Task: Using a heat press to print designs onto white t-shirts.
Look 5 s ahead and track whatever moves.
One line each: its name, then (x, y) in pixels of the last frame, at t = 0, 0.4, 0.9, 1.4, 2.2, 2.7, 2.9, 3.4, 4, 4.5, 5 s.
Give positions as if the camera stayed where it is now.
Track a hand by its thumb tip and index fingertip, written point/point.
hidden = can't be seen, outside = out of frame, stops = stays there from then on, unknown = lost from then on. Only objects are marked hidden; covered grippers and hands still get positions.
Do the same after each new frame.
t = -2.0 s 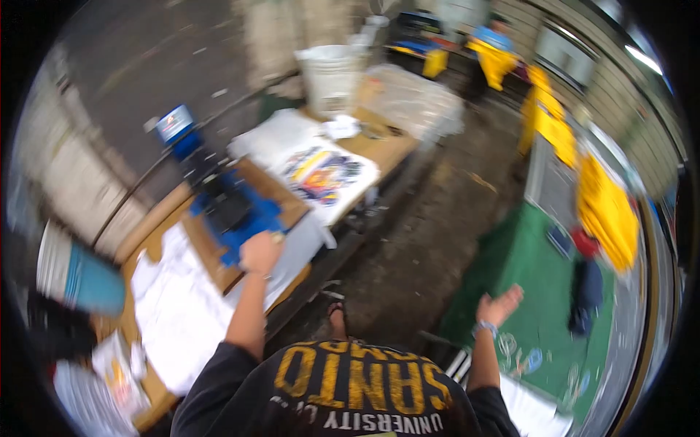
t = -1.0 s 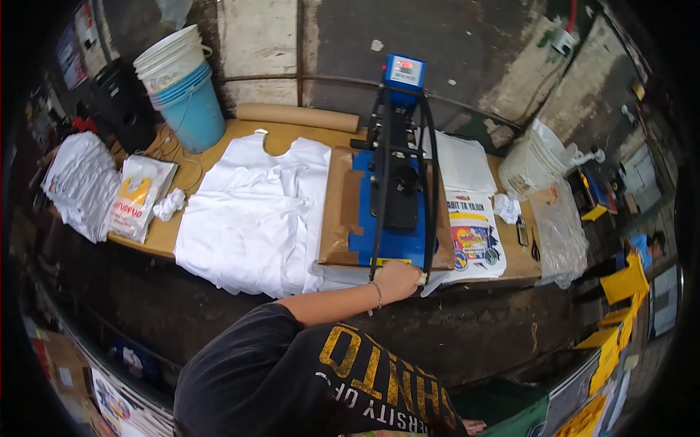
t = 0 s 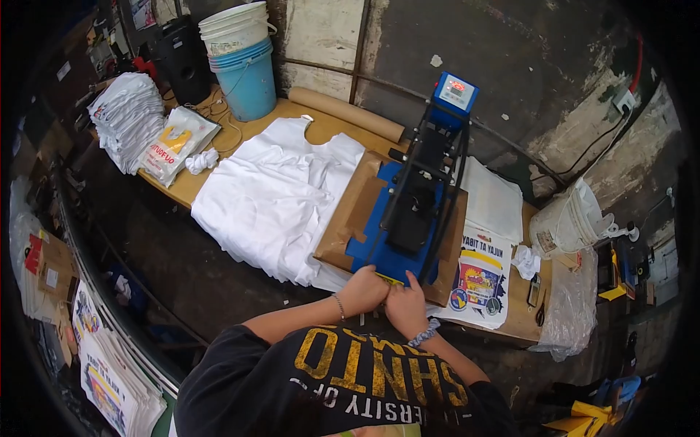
blue heat press with black lever: (409, 219) (407, 221) (408, 219) (408, 222) (409, 226) (409, 222) (409, 221) (411, 219) (430, 222) (422, 192) (422, 192)
white transfer paper sheet: hidden hidden hidden hidden hidden hidden hidden hidden hidden (382, 268) (474, 248)
left hand: (380, 296)/(375, 296) (377, 294)/(371, 293) (377, 296)/(371, 294) (377, 296)/(372, 293) (378, 296)/(373, 294) (377, 297)/(370, 292) (378, 294)/(372, 291) (380, 297)/(374, 293) (379, 280)/(389, 242) (288, 200)/(293, 187) (286, 220)/(284, 213)
right hand: (391, 298)/(393, 295) (388, 295)/(389, 295) (387, 299)/(389, 296) (388, 298)/(389, 298) (387, 297)/(389, 297) (387, 296)/(389, 296) (388, 295)/(390, 296) (387, 298)/(392, 298) (452, 313)/(469, 308) (418, 288)/(440, 296) (496, 249)/(501, 242)

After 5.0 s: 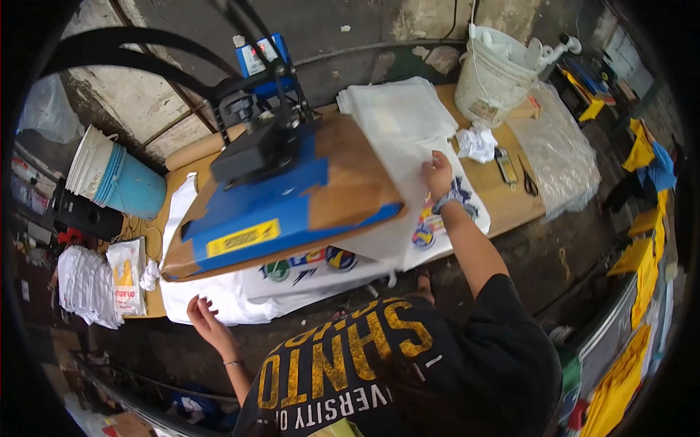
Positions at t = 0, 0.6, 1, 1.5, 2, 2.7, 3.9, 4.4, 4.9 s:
white shirt with colorful print: (312, 275) (312, 275) (312, 275) (312, 275) (327, 224) outside outside outside outside
white transfer paper sheet: (396, 186) (400, 118) (396, 110) (398, 112) hidden hidden hidden hidden hidden
left hand: (200, 303)/(198, 297) (330, 365)/(327, 366) (375, 362)/(368, 365) (270, 333)/(264, 332) (256, 291)/(265, 288) unknown
right hand: (425, 165)/(426, 155) (429, 91)/(433, 84) (392, 131)/(391, 121) (397, 216)/(382, 227) (427, 238)/(412, 230) (125, 400)/(133, 412) unknown

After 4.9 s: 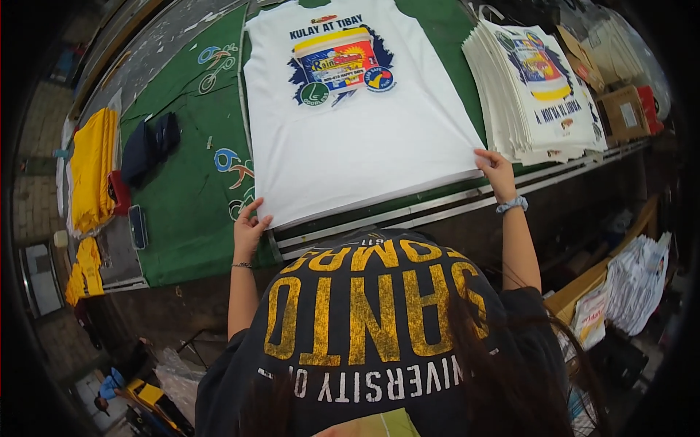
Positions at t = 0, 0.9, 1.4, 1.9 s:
white shirt with colorful print: (352, 109) (404, 104) (404, 104) hidden
left hand: (271, 217)/(261, 199) (407, 171)/(409, 154) (540, 280)/(545, 276) (551, 343)/(551, 342)
right hand: (478, 163)/(477, 155) (519, 305)/(519, 304) (447, 397)/(442, 399) (438, 397)/(434, 399)

